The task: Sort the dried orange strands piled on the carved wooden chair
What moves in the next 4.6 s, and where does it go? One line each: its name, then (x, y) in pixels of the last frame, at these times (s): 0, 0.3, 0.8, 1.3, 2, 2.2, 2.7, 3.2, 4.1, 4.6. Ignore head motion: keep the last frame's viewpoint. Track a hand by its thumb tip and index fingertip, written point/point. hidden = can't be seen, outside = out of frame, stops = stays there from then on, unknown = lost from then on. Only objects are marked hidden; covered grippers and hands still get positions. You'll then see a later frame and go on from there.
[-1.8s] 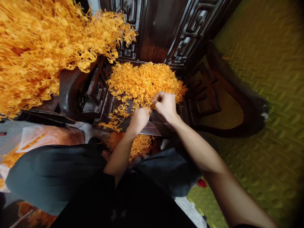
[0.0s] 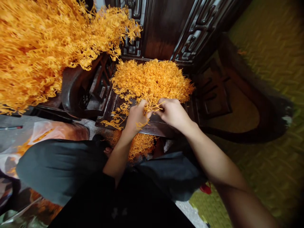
orange branched sprig: (150, 108) (150, 108) (123, 103) (135, 110) (141, 110) (144, 108) (140, 111) (139, 112) (144, 109) (139, 110)
left hand: (151, 111)/(149, 108) (149, 112)/(149, 108) (135, 105)/(131, 103) (149, 113)/(140, 108) (148, 120)/(149, 99) (151, 115)/(152, 102) (142, 105)/(148, 103) (141, 100)/(151, 94) (149, 109)/(149, 111) (140, 102)/(139, 108)
right hand: (155, 110)/(158, 112) (155, 110)/(155, 114) (164, 102)/(163, 103) (149, 117)/(145, 113) (150, 112)/(149, 106) (149, 111)/(148, 111) (182, 88)/(175, 87) (144, 114)/(141, 108) (154, 102)/(157, 104) (142, 125)/(147, 127)

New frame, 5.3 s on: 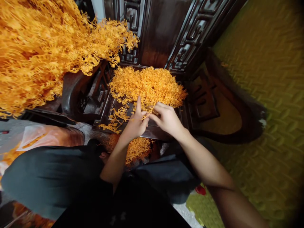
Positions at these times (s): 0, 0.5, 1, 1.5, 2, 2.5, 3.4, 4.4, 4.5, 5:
orange branched sprig: (147, 113) (148, 112) (118, 113) (138, 111) (146, 123) hidden hidden hidden hidden hidden
orange branched sprig with florets: (117, 118) (117, 118) (117, 118) (117, 118) (117, 118) (122, 116) (148, 118) (142, 114) (144, 112) (142, 119)
left hand: (151, 118)/(147, 99) (146, 115)/(146, 98) (135, 113)/(135, 96) (138, 112)/(140, 98) (142, 131)/(144, 113) (124, 121)/(119, 111) (142, 108)/(141, 107) (146, 113)/(140, 101) (147, 114)/(143, 102) (150, 109)/(142, 97)
right hand: (147, 113)/(149, 114) (166, 90)/(167, 97) unknown

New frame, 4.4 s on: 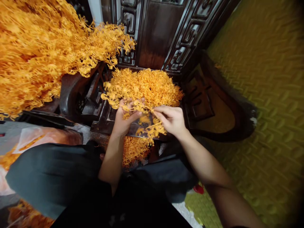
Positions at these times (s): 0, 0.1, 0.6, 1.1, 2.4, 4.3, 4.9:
orange branched sprig with florets: (139, 114) (140, 112) (138, 119) (141, 107) (147, 117) (155, 122) (149, 119)
left hand: (143, 113)/(137, 102) (144, 115)/(140, 103) (146, 109)/(139, 98) (141, 113)/(140, 110) (139, 124)/(139, 121) (143, 126)/(146, 129) (138, 124)/(141, 126)
right hand: (153, 114)/(150, 113) (156, 113)/(154, 111) (146, 119)/(149, 122) (143, 126)/(144, 122) (177, 92)/(174, 89) (155, 109)/(152, 104) unknown

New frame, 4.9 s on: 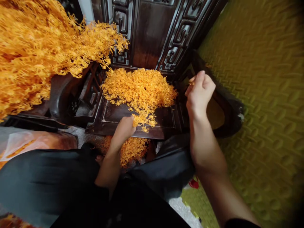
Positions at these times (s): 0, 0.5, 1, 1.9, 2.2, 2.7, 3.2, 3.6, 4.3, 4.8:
orange branched sprig with florets: (144, 119) (143, 119) (137, 112) (133, 110) (138, 112) (133, 110) (136, 110) (131, 111) (128, 112) (135, 110)
left hand: (134, 125)/(137, 126) (134, 123)/(135, 125) (131, 118)/(133, 117) (121, 114)/(124, 114) (129, 117)/(131, 119) (123, 114)/(125, 116) (127, 114)/(129, 115) (134, 112)/(130, 115) (135, 107)/(127, 116) (130, 114)/(132, 115)

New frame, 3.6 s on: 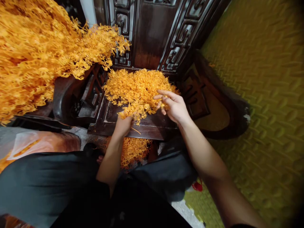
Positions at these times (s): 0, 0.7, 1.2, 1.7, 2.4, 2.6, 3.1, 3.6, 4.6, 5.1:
orange branched sprig with florets: (133, 111) (129, 113) (136, 111) (136, 111) (138, 114) (136, 118) (135, 113) (129, 110) (139, 113) (134, 113)
left hand: (136, 113)/(131, 116) (137, 108)/(128, 116) (132, 114)/(134, 116) (131, 116)/(133, 118) (136, 116)/(137, 115) (131, 114)/(133, 113) (127, 115)/(131, 112) (132, 113)/(130, 113) (142, 113)/(141, 120) (138, 109)/(138, 117)
right hand: (162, 97)/(159, 93) (190, 82)/(183, 84) (140, 118)/(146, 123) (141, 114)/(144, 115) (137, 123)/(137, 124) (137, 133)/(135, 135) (147, 110)/(148, 108) (139, 131)/(137, 131) (167, 90)/(166, 98) (141, 117)/(140, 107)

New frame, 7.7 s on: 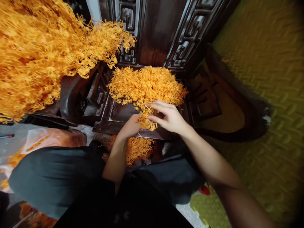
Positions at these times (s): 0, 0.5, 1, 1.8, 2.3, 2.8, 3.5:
orange branched sprig with florets: (146, 120) (141, 113) (140, 114) (135, 111) (134, 112) (136, 113) (137, 114)
left hand: (153, 123)/(148, 126) (145, 118)/(142, 120) (139, 113)/(140, 117) (130, 112)/(133, 114) (129, 111)/(132, 113) unknown
right hand: (149, 118)/(144, 110) (161, 106)/(154, 103) (147, 124)/(143, 123) (140, 118)/(141, 110) (137, 122)/(144, 125) (143, 133)/(137, 135) (138, 123)/(142, 124)

